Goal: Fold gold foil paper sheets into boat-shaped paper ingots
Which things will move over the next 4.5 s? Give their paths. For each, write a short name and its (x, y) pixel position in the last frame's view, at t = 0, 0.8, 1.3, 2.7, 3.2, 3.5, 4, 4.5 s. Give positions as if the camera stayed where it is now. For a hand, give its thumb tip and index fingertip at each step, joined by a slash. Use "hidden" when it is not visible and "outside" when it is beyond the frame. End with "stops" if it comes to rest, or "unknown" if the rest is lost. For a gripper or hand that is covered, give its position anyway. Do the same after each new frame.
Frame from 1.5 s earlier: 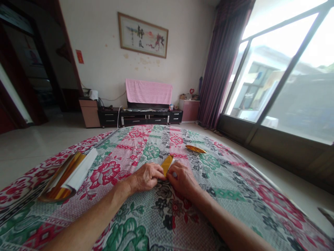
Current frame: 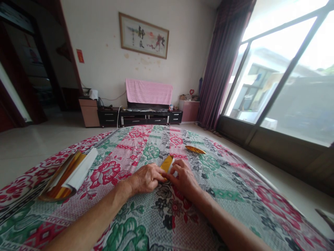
left hand: (155, 181)/(169, 187) (154, 181)/(167, 189) (155, 180)/(170, 186) (154, 177)/(165, 181) (158, 181)/(169, 183) (156, 180)/(169, 180) (162, 178)/(169, 177) (162, 179)/(167, 181)
right hand: (167, 174)/(171, 175) (170, 177)/(171, 173) (178, 175)/(171, 171) (172, 176)/(175, 167) (175, 174)/(173, 166) (178, 181)/(169, 166) (175, 174)/(174, 173) (177, 177)/(173, 178)

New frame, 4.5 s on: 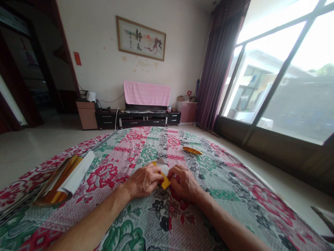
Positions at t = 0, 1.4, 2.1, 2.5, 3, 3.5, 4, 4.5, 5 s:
left hand: (159, 181)/(165, 182) (166, 187)/(168, 189) (165, 177)/(165, 182) (163, 175)/(163, 181) (161, 175)/(161, 180) stops

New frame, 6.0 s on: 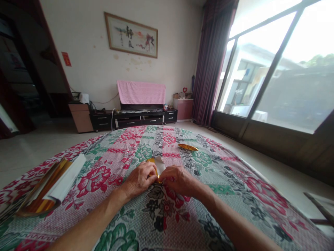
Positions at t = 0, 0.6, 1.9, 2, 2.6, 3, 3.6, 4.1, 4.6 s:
left hand: (157, 175)/(154, 179) (156, 176)/(153, 179) (154, 174)/(154, 178) (154, 174)/(154, 179) (153, 175)/(154, 177) (153, 175)/(154, 177) (151, 175)/(154, 177) (148, 173)/(153, 177) (152, 174)/(157, 172)

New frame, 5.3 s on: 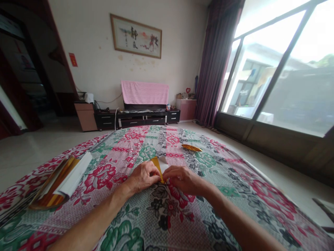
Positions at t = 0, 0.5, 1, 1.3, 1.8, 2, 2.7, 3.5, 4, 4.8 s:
left hand: (160, 177)/(159, 178) (159, 178)/(162, 175) (157, 182)/(159, 183) (155, 187)/(158, 189) (154, 188)/(158, 191) (155, 186)/(157, 190) (157, 182)/(159, 185) (157, 183)/(159, 184) (157, 183)/(158, 184) (158, 187)/(158, 184)
right hand: (176, 180)/(163, 183) (175, 177)/(164, 174) (172, 181)/(167, 184) (174, 186)/(165, 186) (168, 197)/(158, 194) (169, 196)/(158, 193) (168, 193)/(159, 195) (171, 193)/(161, 195) (172, 194)/(163, 196) (173, 194)/(162, 196)

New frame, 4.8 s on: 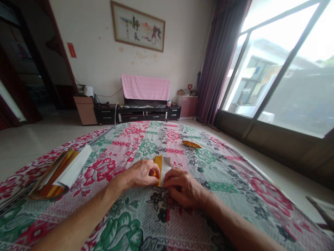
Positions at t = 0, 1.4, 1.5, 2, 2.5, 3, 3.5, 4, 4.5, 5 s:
partly folded gold foil paper sheet: (162, 169) (161, 169) (162, 169) (162, 170) (162, 170) (161, 173) (162, 175) stops
left hand: (157, 181)/(158, 178) (159, 186)/(160, 171) (159, 186)/(162, 170) (158, 186)/(164, 167) (158, 186)/(163, 169) (158, 186)/(162, 171) (160, 185)/(165, 171) stops
right hand: (173, 189)/(162, 191) (173, 189)/(163, 191) (173, 189)/(162, 191) (172, 190)/(163, 190) (172, 190)/(163, 191) (165, 165)/(160, 162) (167, 164)/(160, 163) (167, 163)/(156, 163) (164, 164)/(156, 162) (162, 165)/(157, 163)

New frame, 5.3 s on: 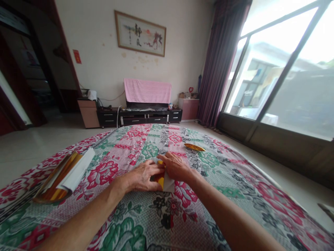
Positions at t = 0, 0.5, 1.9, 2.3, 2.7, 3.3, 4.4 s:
partly folded gold foil paper sheet: (164, 179) (165, 181) (163, 177) (163, 177) (162, 174) (161, 175) (161, 171)
left hand: (161, 189)/(168, 178) (162, 188)/(169, 175) (163, 189)/(166, 178) (161, 189)/(166, 176) (159, 177)/(162, 173) (158, 176)/(166, 168) (159, 176)/(167, 167)
right hand: (166, 167)/(159, 160) (166, 168)/(161, 166) (173, 184)/(162, 182) (173, 186)/(161, 184) (168, 183)/(162, 186) (164, 181)/(162, 183) (160, 186)/(154, 188)

